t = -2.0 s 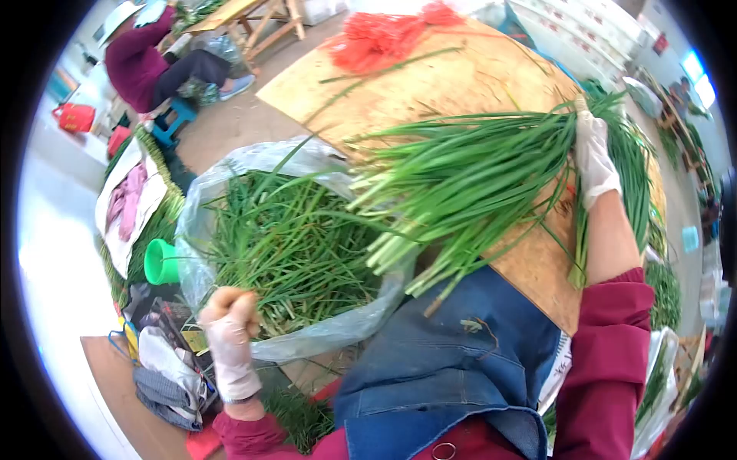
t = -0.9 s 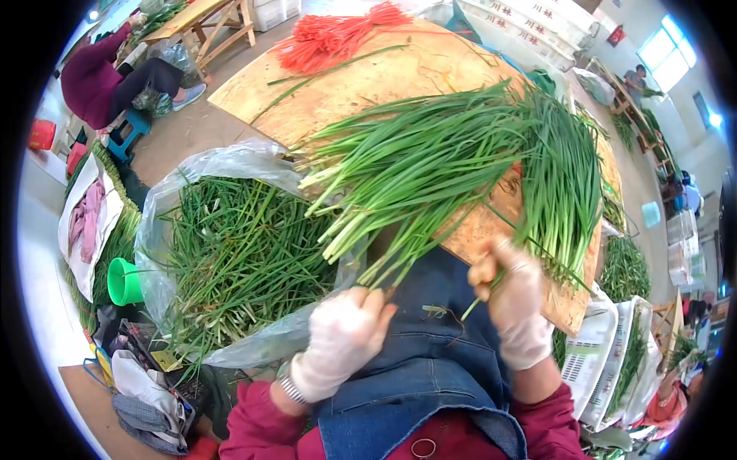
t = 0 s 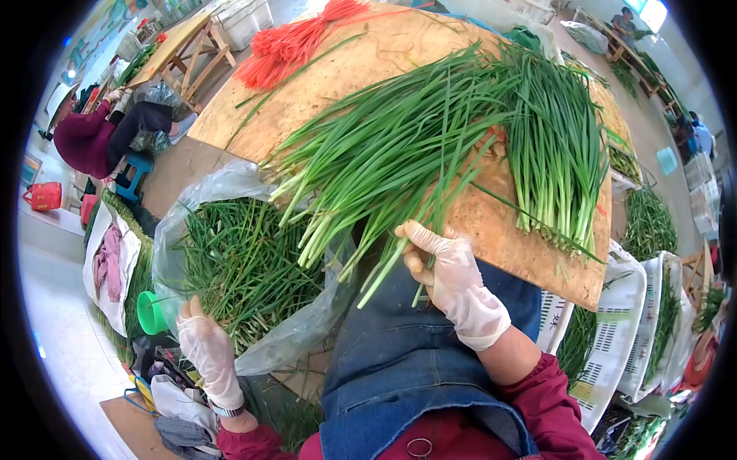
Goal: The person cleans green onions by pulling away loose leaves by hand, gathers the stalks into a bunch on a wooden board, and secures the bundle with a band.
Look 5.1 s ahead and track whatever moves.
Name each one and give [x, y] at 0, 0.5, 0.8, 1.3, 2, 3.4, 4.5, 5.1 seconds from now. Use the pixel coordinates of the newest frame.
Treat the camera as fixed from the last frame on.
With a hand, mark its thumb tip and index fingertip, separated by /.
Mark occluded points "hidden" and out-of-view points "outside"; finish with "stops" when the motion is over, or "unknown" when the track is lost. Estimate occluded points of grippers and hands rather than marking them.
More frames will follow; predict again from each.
bunch of green onions: [428, 219] [470, 221] [436, 226] [479, 222] [470, 194] [439, 209] stops
loose green onion leaf: [536, 222] [536, 222] [536, 222] [536, 222] [135, 147] hidden hidden hidden
left hand: [214, 313]/[208, 297] [375, 286]/[366, 274] [393, 298]/[391, 296] [432, 213]/[436, 212] [169, 216]/[169, 226] [400, 269]/[395, 276] [371, 294]/[372, 292] [343, 262]/[339, 254]
right hand: [411, 225]/[402, 233] [468, 241]/[444, 251] [406, 263]/[408, 269] [454, 257]/[450, 264] [457, 215]/[440, 221] [414, 256]/[408, 262] [417, 255]/[398, 247] [416, 251]/[400, 245]

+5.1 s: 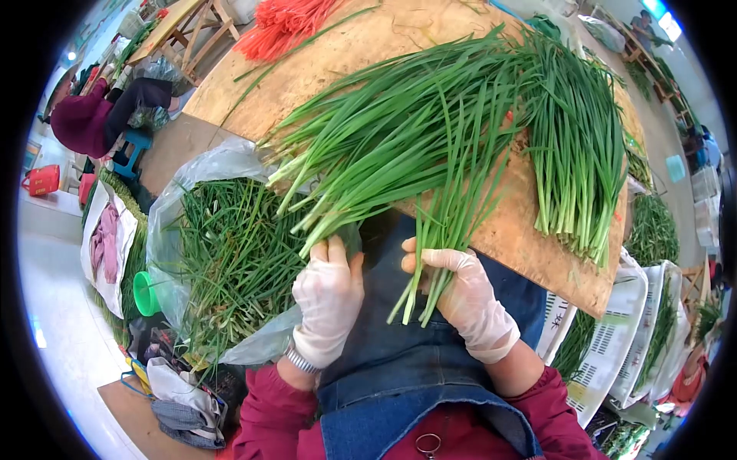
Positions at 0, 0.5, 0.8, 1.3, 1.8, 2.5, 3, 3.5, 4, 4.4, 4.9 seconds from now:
bunch of green onions: [458, 207] [450, 206] [454, 202] [461, 207] [464, 206] [469, 212] [459, 210] [470, 212] [468, 219] [479, 223] [471, 216]
left hand: [347, 256]/[343, 247] [191, 324]/[187, 320] [311, 237]/[310, 218] [333, 188]/[351, 171] [162, 135]/[175, 119] [155, 195]/[153, 187] [383, 308]/[382, 295] [350, 264]/[341, 256] [408, 324]/[404, 319] [410, 303]/[412, 303] [417, 305]/[410, 302]
right hand: [431, 251]/[413, 242] [407, 239]/[394, 240] [405, 239]/[396, 240] [414, 248]/[407, 249] [415, 250]/[406, 250] [416, 250]/[409, 250] [416, 246]/[407, 245] [440, 253]/[416, 245] [431, 263]/[423, 260] [431, 270]/[421, 268] [430, 269]/[424, 263]

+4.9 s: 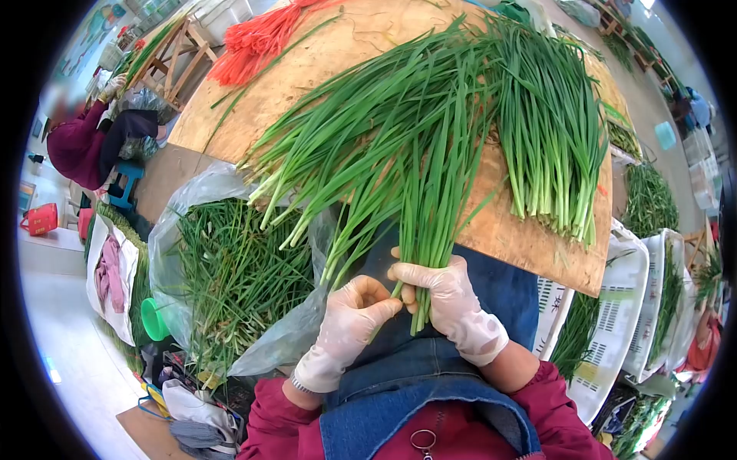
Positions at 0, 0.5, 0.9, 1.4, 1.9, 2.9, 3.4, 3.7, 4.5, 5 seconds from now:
bunch of green onions: [438, 209] [449, 213] [440, 210] [434, 217] [423, 215] [439, 211] [458, 212] [451, 205] [441, 184] [423, 171]
left hand: [395, 300]/[389, 299] [375, 291]/[376, 291] [333, 285]/[336, 285] [317, 286]/[306, 272] [374, 297]/[364, 292] [398, 289]/[404, 290] [211, 317]/[202, 310] [359, 271]/[350, 252] [246, 310]/[246, 311] [290, 263]/[281, 250]
right hand: [401, 265]/[397, 259] [413, 262]/[400, 253] [403, 267]/[400, 257] [406, 259]/[394, 256] [380, 260]/[385, 246] [414, 262]/[403, 246] [433, 253]/[425, 244] [419, 256]/[416, 246] [401, 239]/[395, 222] [386, 229]/[380, 217]

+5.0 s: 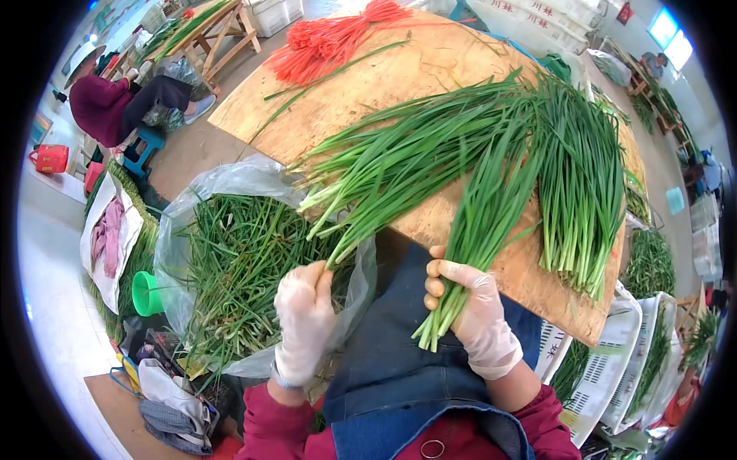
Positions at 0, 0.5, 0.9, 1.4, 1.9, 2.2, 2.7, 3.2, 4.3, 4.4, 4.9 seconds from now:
bunch of green onions: [486, 219] [481, 206] [465, 212] [477, 216] [489, 215] [487, 207] [473, 206] [472, 222] [477, 228] stops
left hand: [336, 280]/[328, 265] [358, 241]/[350, 237] [401, 280]/[403, 282] [410, 309]/[409, 298] [222, 281]/[209, 267] [331, 236]/[320, 234] [395, 299]/[393, 279] [389, 312]/[396, 304] [403, 271]/[403, 277] [399, 272]/[402, 278] [377, 270]/[372, 257]
right hand: [445, 265]/[437, 252] [439, 245]/[435, 233] [424, 249]/[421, 252] [441, 258]/[430, 243] [461, 263]/[448, 244] [456, 255]/[442, 237] [455, 249]/[432, 235] [446, 264]/[424, 244] [441, 266]/[429, 250] [441, 267]/[429, 251] [443, 263]/[433, 259]

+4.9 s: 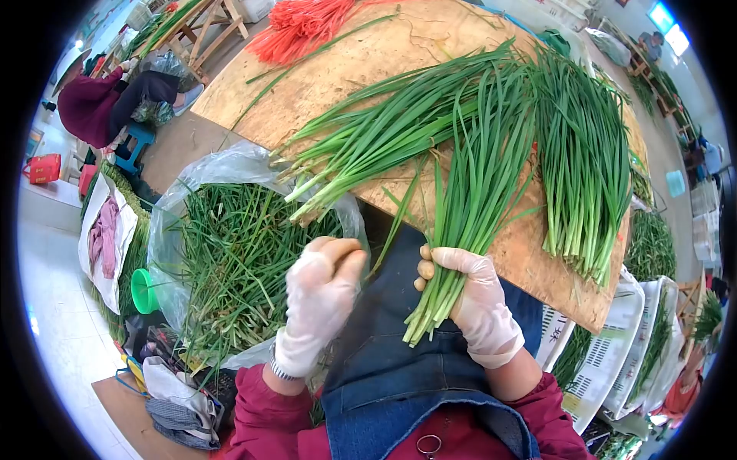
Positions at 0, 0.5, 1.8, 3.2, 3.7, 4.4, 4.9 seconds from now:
bunch of green onions: [474, 209] [485, 200] [472, 198] [488, 208] [484, 200] [499, 206] [489, 205]
left hand: [367, 259]/[361, 245] [230, 302]/[230, 296] [396, 286]/[400, 288] [392, 251]/[383, 251] [421, 288]/[426, 272] [380, 297]/[384, 299] [416, 305]/[393, 283]
right hand: [439, 250]/[428, 245] [467, 250]/[451, 231] [420, 246]/[409, 242] [458, 251]/[448, 240] [449, 249]/[443, 239] [462, 246]/[452, 229] [441, 247]/[439, 234]

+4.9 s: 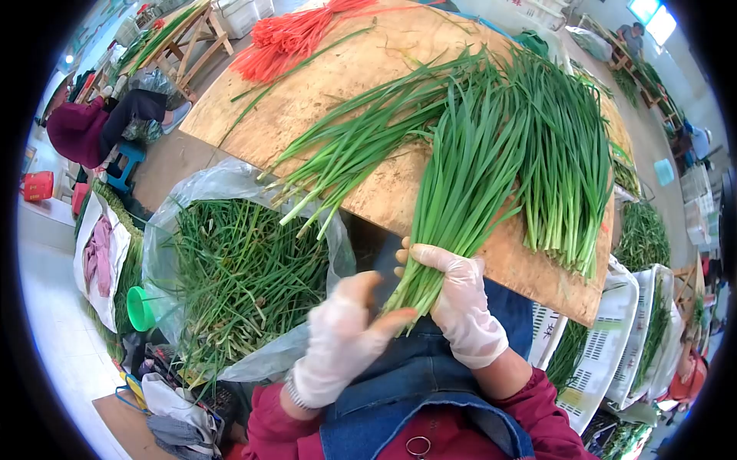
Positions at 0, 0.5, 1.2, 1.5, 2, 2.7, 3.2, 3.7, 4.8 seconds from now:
bunch of green onions: [461, 205] [476, 173] [459, 157] [456, 142] stops
small bunch of green onions: hidden hidden hidden hidden hidden [385, 162] [385, 171] [400, 170] [420, 177]
thin green onion leaf: hidden hidden hidden [369, 199] [181, 286] hidden hidden hidden hidden
left hand: [397, 305]/[373, 285] [275, 286]/[274, 293] [335, 235]/[328, 229] [342, 278]/[336, 267] [271, 263]/[258, 245] [354, 279]/[338, 253] [349, 230]/[354, 233] [208, 304]/[218, 310] [203, 205]/[192, 195]
right hand: [418, 249]/[416, 236] [438, 199]/[427, 195] [471, 186]/[479, 194] [408, 217]/[412, 236] [350, 196]/[347, 203] [369, 181]/[370, 193] [365, 190]/[373, 199] [393, 177]/[387, 176] [423, 189]/[413, 190]

